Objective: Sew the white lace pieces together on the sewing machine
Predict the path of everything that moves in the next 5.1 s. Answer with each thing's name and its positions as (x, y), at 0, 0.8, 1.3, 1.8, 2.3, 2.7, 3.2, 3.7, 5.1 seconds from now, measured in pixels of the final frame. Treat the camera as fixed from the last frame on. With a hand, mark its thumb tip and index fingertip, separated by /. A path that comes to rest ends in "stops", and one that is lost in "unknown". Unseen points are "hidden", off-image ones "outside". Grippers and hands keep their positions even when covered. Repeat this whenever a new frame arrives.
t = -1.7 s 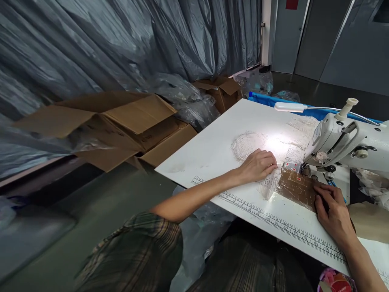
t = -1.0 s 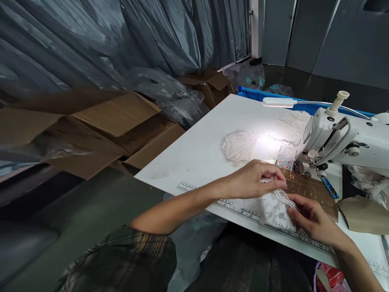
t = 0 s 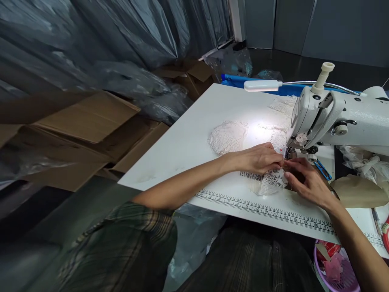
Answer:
white lace piece: (267, 174) (267, 160) (267, 156) (270, 159) (267, 163) (270, 162) stops
left hand: (281, 166)/(280, 170) (282, 149)/(281, 146) (284, 138)/(286, 141) (274, 164)/(274, 169) (273, 165)/(276, 169) (274, 167)/(278, 169) (277, 170)/(276, 172) (277, 167)/(282, 162) (275, 171)/(275, 175)
right hand: (286, 173)/(281, 165) (283, 168)/(288, 170) (288, 171)/(279, 162) (296, 169)/(286, 165) (289, 178)/(279, 174) (290, 175)/(281, 170) (288, 163)/(284, 158) (294, 163)/(285, 159) (290, 166)/(281, 157)

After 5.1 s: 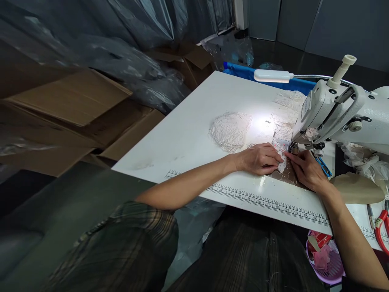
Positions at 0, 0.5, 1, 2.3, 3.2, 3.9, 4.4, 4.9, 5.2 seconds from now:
left hand: (277, 165)/(276, 169) (279, 159)/(282, 160) (278, 164)/(280, 167) (281, 167)/(283, 158) (286, 142)/(280, 142) (283, 165)/(283, 157) (284, 160)/(287, 154) stops
right hand: (292, 161)/(283, 152) (297, 169)/(286, 160) (291, 178)/(280, 170) (290, 176)/(281, 166) (290, 176)/(280, 166) (291, 176)/(280, 165) (291, 173)/(281, 162) stops

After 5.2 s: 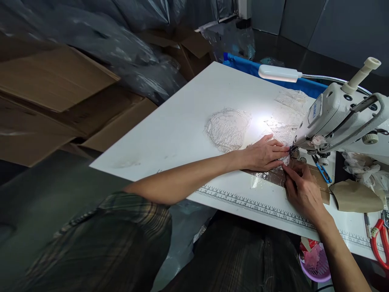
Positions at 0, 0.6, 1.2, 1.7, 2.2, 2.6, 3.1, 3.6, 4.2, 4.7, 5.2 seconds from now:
white lace piece: (271, 156) (271, 155) (273, 152) (274, 151) (277, 148) (278, 146) (278, 147) (278, 147) (274, 147) (273, 145) (274, 143)
left hand: (282, 163)/(289, 157) (282, 161)/(286, 159) (281, 161)/(286, 159) (283, 158)/(287, 155) (286, 156)/(286, 151) (284, 158)/(280, 159) (285, 155)/(282, 159) (284, 157)/(283, 161) (281, 161)/(282, 163) (281, 161)/(285, 159) (281, 162)/(285, 156)
right hand: (289, 177)/(281, 165) (290, 176)/(282, 165) (288, 175)/(281, 165) (289, 172)/(283, 161) (302, 163)/(293, 158) (302, 163)/(296, 162) (302, 164)/(295, 162) (298, 166)/(289, 158) (294, 169)/(284, 159) (292, 167)/(287, 157) (307, 154)/(299, 167)

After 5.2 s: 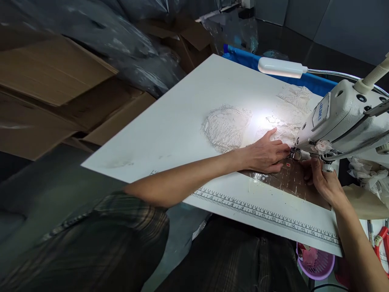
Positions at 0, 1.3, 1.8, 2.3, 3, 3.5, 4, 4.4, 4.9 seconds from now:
white lace piece: (275, 145) (288, 129) (280, 136) (280, 136) (280, 136) (280, 136) (280, 136) hidden hidden
white lace piece: hidden (221, 127) (221, 127) (218, 134) (250, 170) (274, 201) (273, 165) stops
left hand: (282, 163)/(286, 158) (297, 120)/(297, 120) (250, 115)/(253, 103) (228, 130)/(223, 135) (256, 146)/(251, 147) (291, 189)/(293, 188) (277, 141)/(277, 140) (282, 133)/(289, 133) (283, 168)/(286, 159)
right hand: (310, 157)/(300, 170) (304, 174)/(299, 167) (301, 179)/(298, 168) (300, 180)/(298, 169) (302, 179)/(299, 168) (284, 196)/(277, 175) (288, 163)/(290, 166) (295, 158)/(295, 170) (290, 171)/(288, 168)

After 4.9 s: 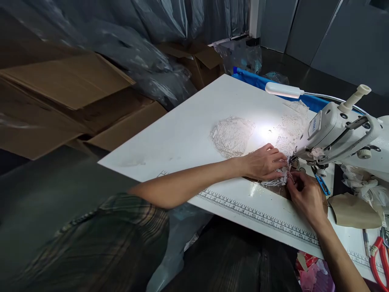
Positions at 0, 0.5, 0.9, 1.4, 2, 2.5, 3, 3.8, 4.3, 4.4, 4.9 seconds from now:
left hand: (282, 175)/(285, 167) (282, 176)/(279, 178) (283, 177)/(276, 179) (282, 178)/(277, 181) (281, 180)/(277, 181) (281, 177)/(281, 172) (282, 176)/(280, 171) (283, 169)/(288, 169) stops
right hand: (289, 177)/(287, 175) (291, 179)/(285, 176) (292, 177)/(285, 169) (291, 178)/(284, 168) (292, 186)/(281, 179) (290, 186)/(280, 177) (290, 187)/(280, 179) (289, 185)/(282, 173) stops

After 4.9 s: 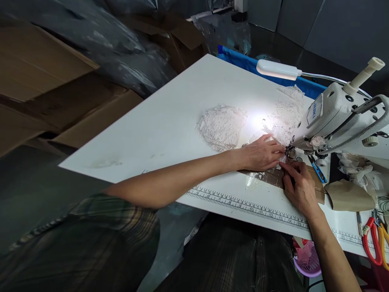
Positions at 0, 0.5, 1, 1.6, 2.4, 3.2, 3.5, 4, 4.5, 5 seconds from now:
white lace piece: (269, 153) (269, 150) (271, 148) (271, 147) (271, 148) (270, 147) (270, 146) (269, 144) stops
left hand: (279, 161)/(282, 159) (280, 155)/(282, 153) (284, 153)/(280, 146) (283, 160)/(282, 160) (280, 160)/(279, 161) (280, 161)/(278, 162) (280, 163)/(277, 161) (277, 161)/(277, 160) (279, 164)/(282, 155) (280, 162)/(283, 151)
right hand: (287, 173)/(278, 163) (287, 171)/(279, 160) (300, 163)/(295, 156) (297, 166)/(291, 160) (299, 166)/(291, 159) (291, 171)/(282, 161) (291, 172)/(281, 161) (290, 170)/(282, 159) (295, 168)/(288, 162) (301, 169)/(299, 169)

